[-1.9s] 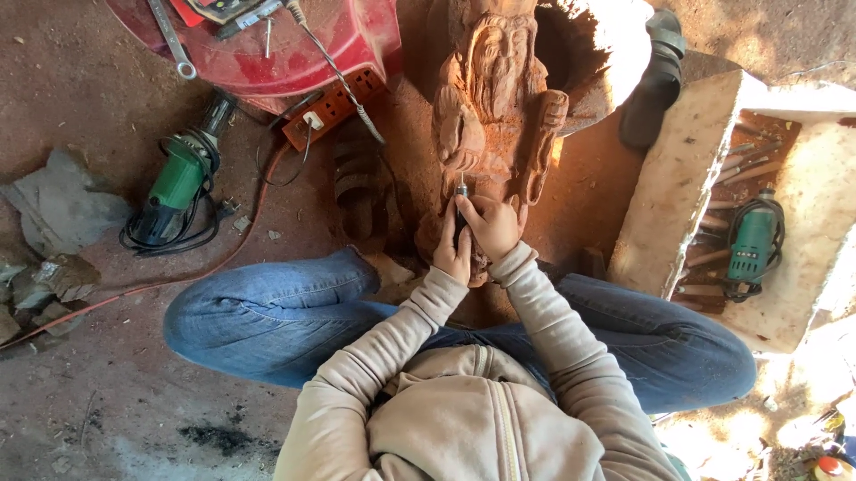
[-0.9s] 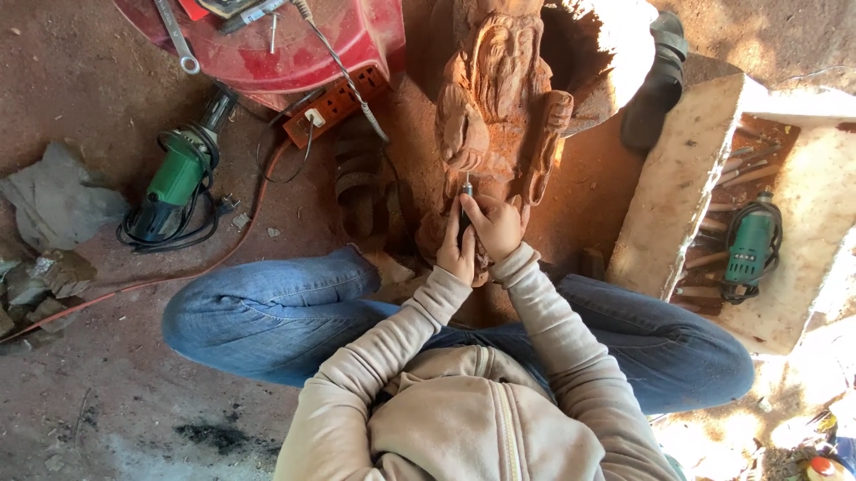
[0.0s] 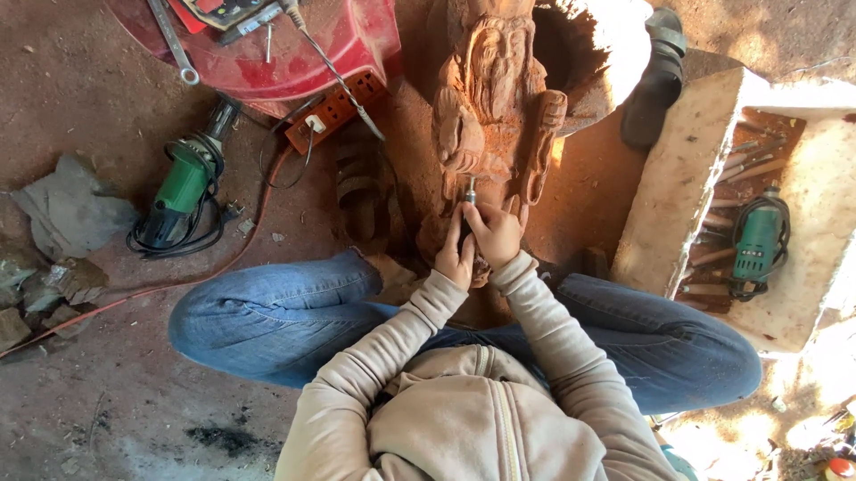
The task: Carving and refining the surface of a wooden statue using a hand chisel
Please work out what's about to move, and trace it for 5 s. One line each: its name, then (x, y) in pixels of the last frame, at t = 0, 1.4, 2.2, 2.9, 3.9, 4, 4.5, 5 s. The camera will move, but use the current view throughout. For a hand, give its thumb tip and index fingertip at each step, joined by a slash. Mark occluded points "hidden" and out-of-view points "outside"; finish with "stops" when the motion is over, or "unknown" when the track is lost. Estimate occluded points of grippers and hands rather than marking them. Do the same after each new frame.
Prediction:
black rotary carving handpiece: (465, 222) (478, 244) (469, 245) (465, 248) (469, 260) (476, 260) stops
left hand: (475, 233)/(462, 201) (479, 259)/(478, 230) (470, 260)/(466, 232) (467, 262)/(463, 234) (465, 274)/(460, 247) (474, 278)/(472, 250) (482, 276)/(482, 246) (475, 277)/(475, 249)
right hand: (468, 205)/(472, 223) (488, 236)/(488, 247) (483, 237)/(482, 250) (476, 238)/(475, 245) (471, 230)/(507, 203) (482, 239)/(501, 223) (496, 248)/(490, 248) (490, 252)/(487, 243)

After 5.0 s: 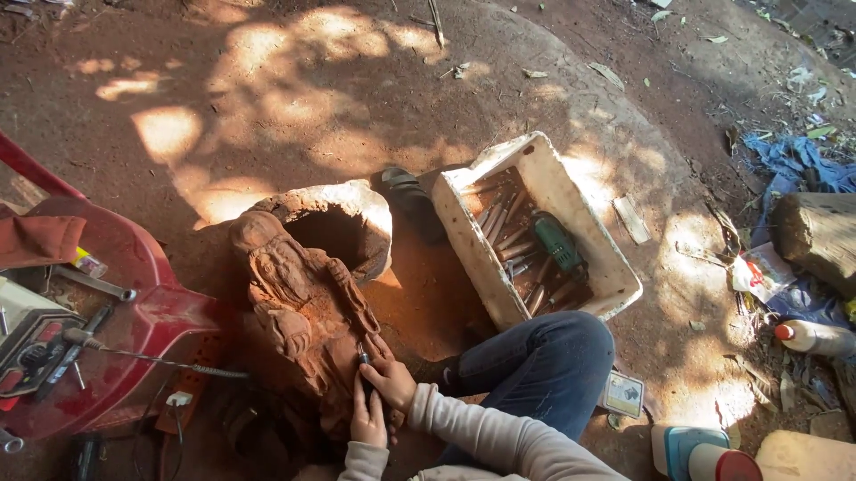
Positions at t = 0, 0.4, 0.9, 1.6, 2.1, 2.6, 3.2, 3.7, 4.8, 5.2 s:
black rotary carving handpiece: (366, 381) (366, 381) (367, 381) (370, 385) (364, 403) (337, 419) (322, 427) (324, 427) (360, 419) (350, 429)
left hand: (376, 395)/(360, 374) (375, 392)/(362, 371) (376, 390)/(362, 370) (377, 392)/(364, 373) (370, 411)/(358, 397) (355, 434)/(331, 419) (328, 442)/(311, 419) (332, 440)/(316, 416) (356, 440)/(340, 412) (356, 447)/(342, 421)
right hand: (365, 370)/(362, 363) (365, 368)/(366, 371) (367, 367)/(370, 376) (368, 371)/(375, 382) (355, 394)/(366, 396) (324, 412)/(348, 413) (314, 415)/(332, 425) (318, 412)/(335, 426) (359, 419)/(367, 421) (347, 418)/(360, 430)

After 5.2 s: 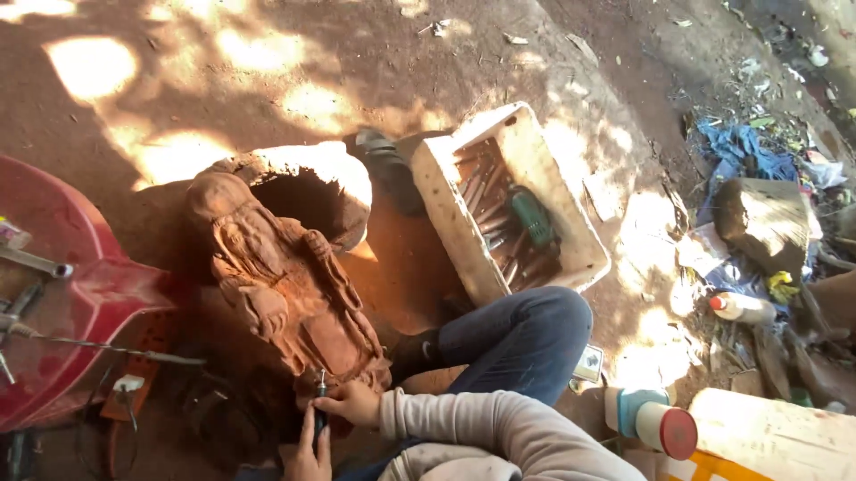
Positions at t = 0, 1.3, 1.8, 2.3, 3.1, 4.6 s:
black rotary carving handpiece: (320, 416) (315, 422) (321, 415) (322, 424) (333, 421) (295, 397)
right hand: (318, 404)/(331, 416) (314, 410)/(331, 423) (317, 410)/(324, 418) (310, 410)/(319, 423) (322, 407)/(333, 420) (276, 385)/(303, 394)

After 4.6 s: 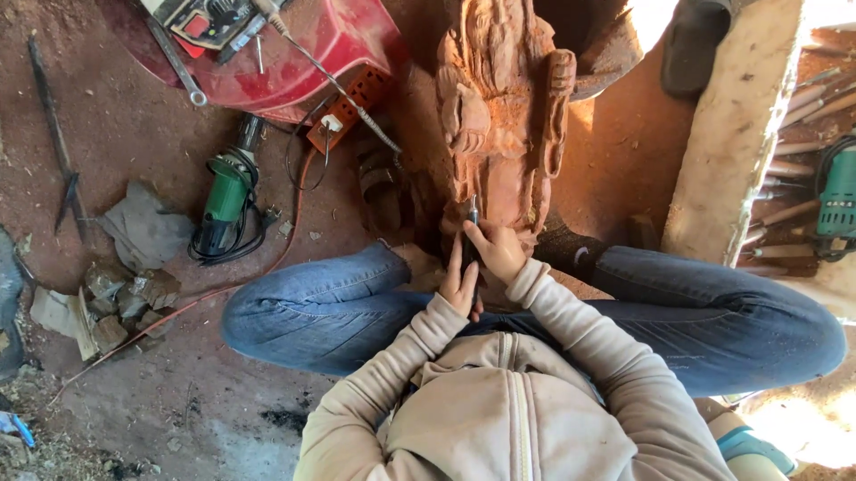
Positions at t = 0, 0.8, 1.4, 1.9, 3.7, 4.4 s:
black rotary carving handpiece: (469, 244) (475, 238) (476, 240) (486, 264) (495, 286) (486, 276)
left hand: (474, 265)/(458, 232) (481, 259)/(464, 228) (482, 260)/(466, 231) (492, 280)/(479, 252) (403, 249)/(406, 248) (464, 292)/(468, 270)
right hand: (463, 222)/(474, 246) (469, 215)/(478, 237) (469, 217)/(478, 238) (487, 243)/(494, 222) (495, 261)/(491, 266) (491, 260)/(491, 268)

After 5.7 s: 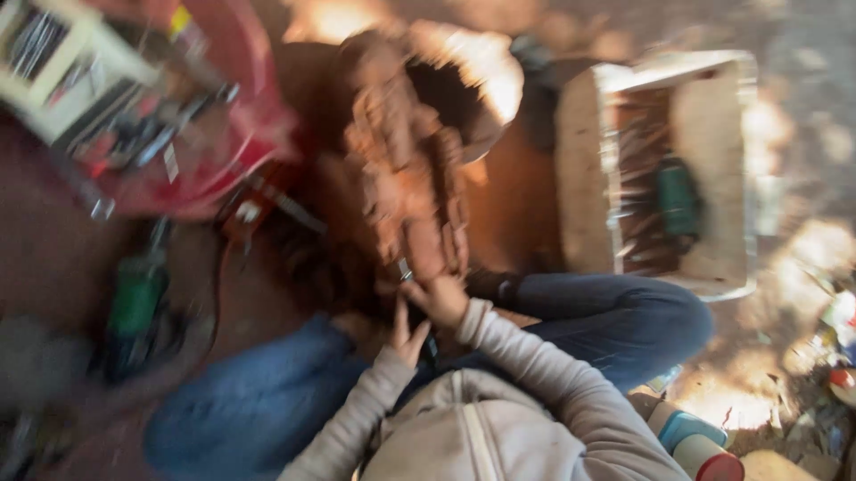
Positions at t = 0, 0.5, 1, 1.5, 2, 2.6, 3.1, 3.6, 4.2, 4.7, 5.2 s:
black rotary carving handpiece: (416, 306) (408, 290) (406, 289) (403, 297) (382, 297) (380, 288) (378, 292) stops
left hand: (430, 322)/(405, 292) (427, 303)/(397, 272) (424, 296)/(393, 265) (420, 303)/(390, 277) (389, 311)/(377, 284) (387, 303)/(376, 272) (384, 311)/(373, 280) (386, 312)/(373, 282) (389, 312)/(374, 282) stops
right hand: (404, 286)/(424, 299) (394, 272)/(420, 288) (393, 265)/(411, 281) (391, 277)/(411, 284) (379, 276)/(385, 290) (378, 262)/(380, 280) (378, 266)/(384, 283) (380, 267)/(383, 282) (380, 263)/(383, 282) (380, 262)/(382, 282) (378, 271)/(392, 292)

